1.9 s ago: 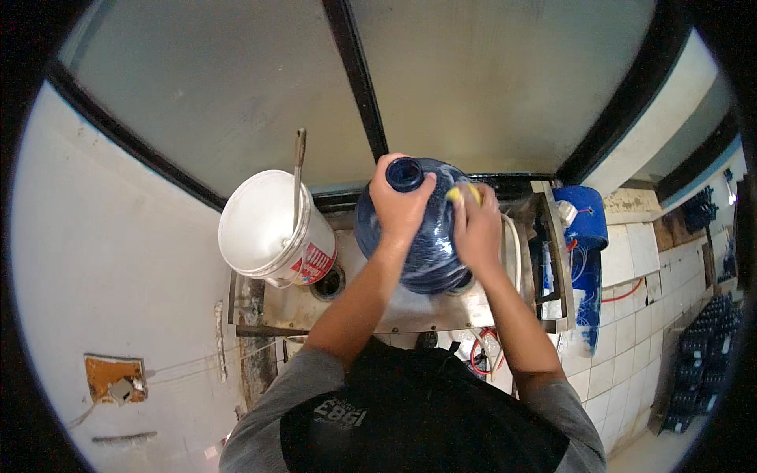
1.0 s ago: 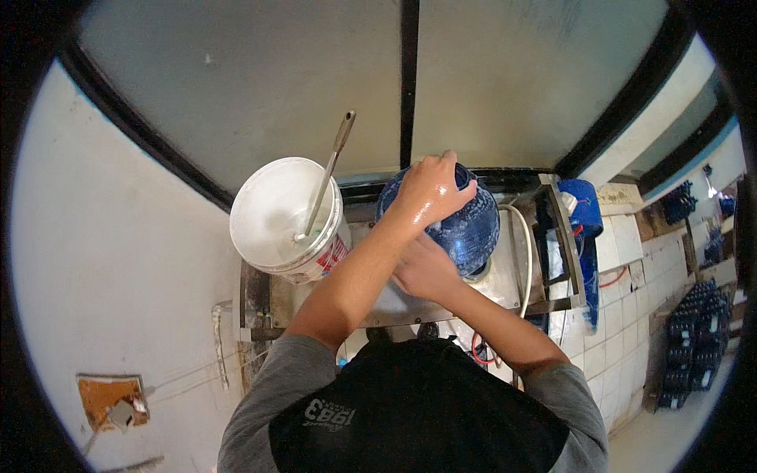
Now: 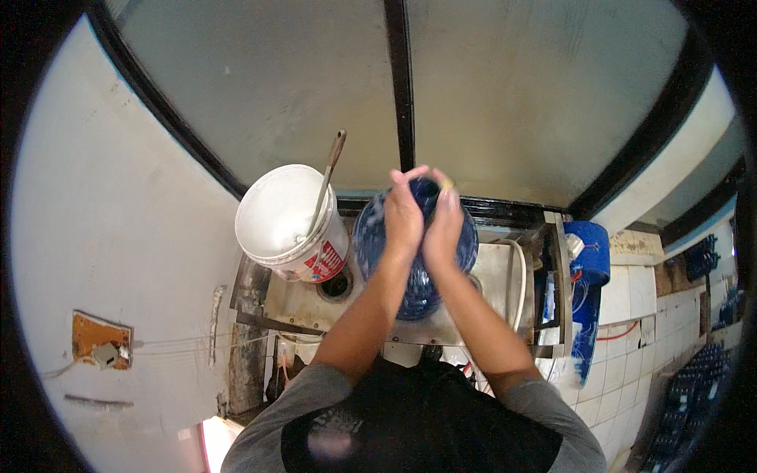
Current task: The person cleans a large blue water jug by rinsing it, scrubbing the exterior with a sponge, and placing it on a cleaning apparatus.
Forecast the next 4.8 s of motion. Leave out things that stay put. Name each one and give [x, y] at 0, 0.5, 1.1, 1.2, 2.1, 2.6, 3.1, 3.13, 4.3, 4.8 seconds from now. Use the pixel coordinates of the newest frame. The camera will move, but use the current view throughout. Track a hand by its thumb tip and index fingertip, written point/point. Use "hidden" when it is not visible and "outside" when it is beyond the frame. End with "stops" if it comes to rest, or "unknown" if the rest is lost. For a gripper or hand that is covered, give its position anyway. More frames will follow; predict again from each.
large blue water jug: [416, 246] [421, 249] [433, 247] [433, 241] [435, 239] [414, 274] [394, 280] [395, 280] [397, 275] [399, 271]
yellow sponge: [446, 186] [408, 265] [492, 241] [489, 205] [490, 225] [446, 246] [416, 254] [417, 246] hidden hidden
left hand: [404, 174]/[424, 170] [433, 195]/[426, 181] [454, 201]/[429, 186] [451, 194]/[426, 181] [434, 230]/[422, 210] [320, 271]/[320, 259] [362, 264]/[345, 247] [362, 263]/[346, 247] [349, 243]/[351, 235] [367, 260]/[359, 242]
right hand: [452, 177]/[434, 171] [403, 271]/[407, 240] [476, 254]/[476, 237] [491, 218]/[485, 207] [482, 234]/[479, 222] [449, 253]/[449, 238] [416, 268]/[416, 253] [416, 254]/[418, 244] [360, 288]/[362, 266] [400, 257]/[409, 239]

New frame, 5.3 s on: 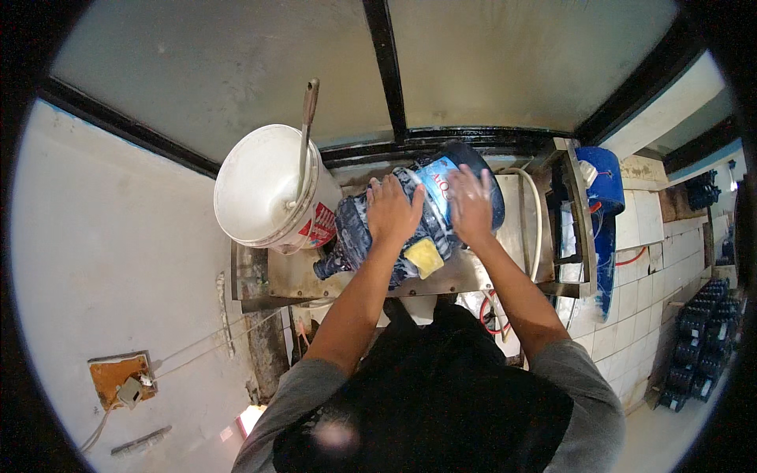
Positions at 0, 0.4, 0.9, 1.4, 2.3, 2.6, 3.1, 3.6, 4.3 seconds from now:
large blue water jug: [414, 213] [412, 214] [412, 215] [413, 217] [425, 218] [443, 195] [442, 186] [444, 183] [443, 178]
yellow sponge: [423, 257] [448, 235] [476, 211] [478, 188] [481, 149] [516, 228] hidden hidden hidden
left hand: [418, 189]/[388, 175] [407, 184]/[382, 178] [410, 189]/[384, 180] [411, 194]/[385, 181] [344, 213]/[344, 212] [395, 160]/[370, 163] [398, 156]/[368, 151] stops
right hand: [453, 200]/[456, 176] [434, 222]/[434, 199] [472, 217]/[477, 196] [421, 172]/[430, 161] [466, 155]/[487, 143] [503, 211]/[530, 196] [484, 147]/[492, 151] [482, 153]/[492, 137] [450, 189]/[458, 165]

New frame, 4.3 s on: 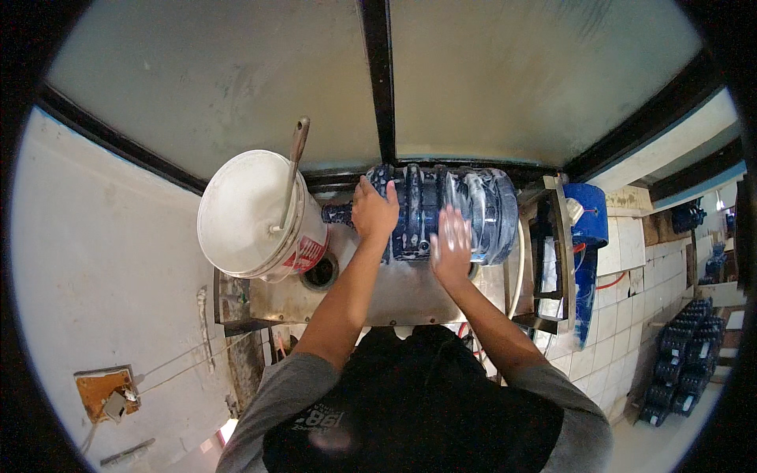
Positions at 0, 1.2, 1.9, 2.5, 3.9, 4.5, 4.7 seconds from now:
large blue water jug: [431, 214] [430, 214] [427, 223] [429, 234] [435, 232] [435, 236] [451, 240]
left hand: [389, 184]/[358, 178] [378, 191]/[371, 177] [387, 222]/[373, 201] [394, 243]/[369, 221] [423, 213]/[398, 192] [424, 227]/[401, 203] [435, 236]/[415, 206]
right hand: [436, 226]/[447, 203] [397, 228]/[400, 200] [416, 177]/[430, 178] [404, 189]/[413, 187] [483, 224]/[488, 204] [487, 203]/[488, 189] [487, 190]/[490, 190]

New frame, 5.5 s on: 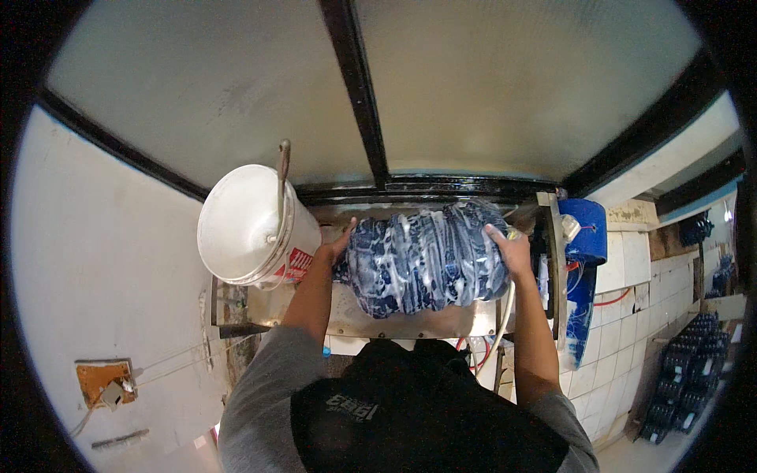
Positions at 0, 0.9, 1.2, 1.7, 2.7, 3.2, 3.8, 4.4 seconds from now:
yellow sponge: [511, 233] hidden hidden [465, 219] hidden hidden hidden hidden
left hand: [358, 218]/[356, 227] [377, 211]/[361, 201] [378, 214]/[363, 203] [381, 212]/[365, 203] [380, 209]/[368, 203] [372, 198]/[375, 200] [369, 208]/[372, 206] [372, 216]/[361, 206]
right hand: [493, 232]/[504, 230] [462, 209]/[468, 206] [479, 210]/[494, 200] [457, 223]/[469, 211] [423, 233]/[429, 211] [393, 262]/[391, 234] [392, 226]/[396, 210] [400, 209]/[409, 204]

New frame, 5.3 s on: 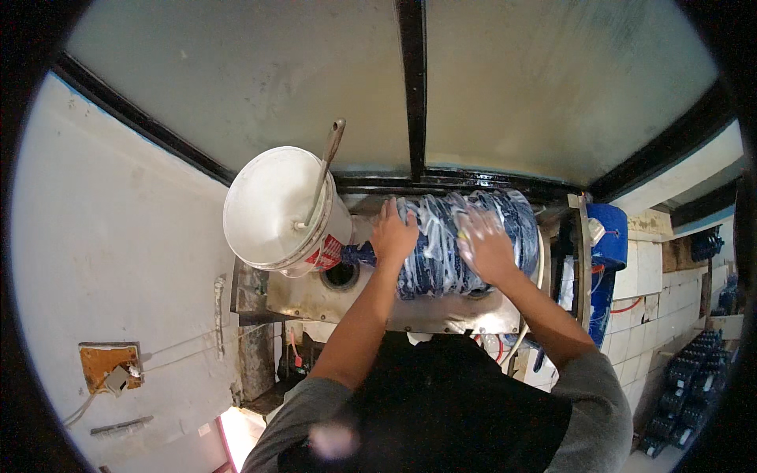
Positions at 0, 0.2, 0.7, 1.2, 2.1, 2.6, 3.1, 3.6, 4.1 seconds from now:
yellow sponge: [465, 236] [489, 231] [531, 220] [510, 281] hidden hidden hidden hidden hidden
left hand: [409, 216]/[390, 198] [407, 232]/[390, 204] [368, 207]/[374, 223] [414, 194]/[387, 189] [407, 200]/[385, 194] [403, 197]/[388, 194] [402, 197]/[396, 192] [408, 199]/[403, 192] [424, 225]/[403, 199]
right hand: [468, 233]/[470, 214] [516, 208]/[524, 197] [522, 212]/[524, 218] [501, 279]/[529, 265] [474, 187]/[483, 191] [451, 187]/[463, 190] [420, 193]/[428, 190] [417, 195]/[430, 198] [475, 196]/[485, 199]

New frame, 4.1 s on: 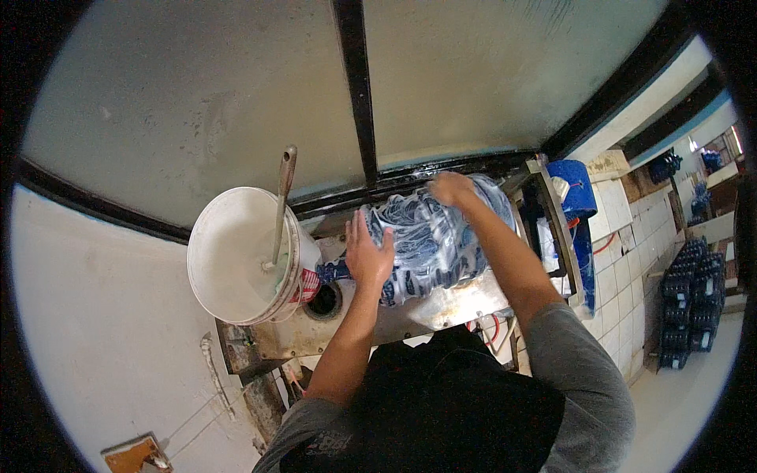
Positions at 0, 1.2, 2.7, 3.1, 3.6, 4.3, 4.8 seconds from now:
left hand: [389, 231]/[360, 212] [352, 207]/[328, 216] [360, 213]/[342, 211] [358, 214]/[349, 213] [375, 232]/[351, 220] [369, 242]/[338, 234] [390, 247]/[352, 228]
right hand: [428, 185]/[437, 185] [477, 249]/[498, 220] [390, 227]/[389, 205] [375, 220]/[380, 211] [380, 202]/[383, 199] [453, 192]/[450, 178] [497, 216]/[483, 218]

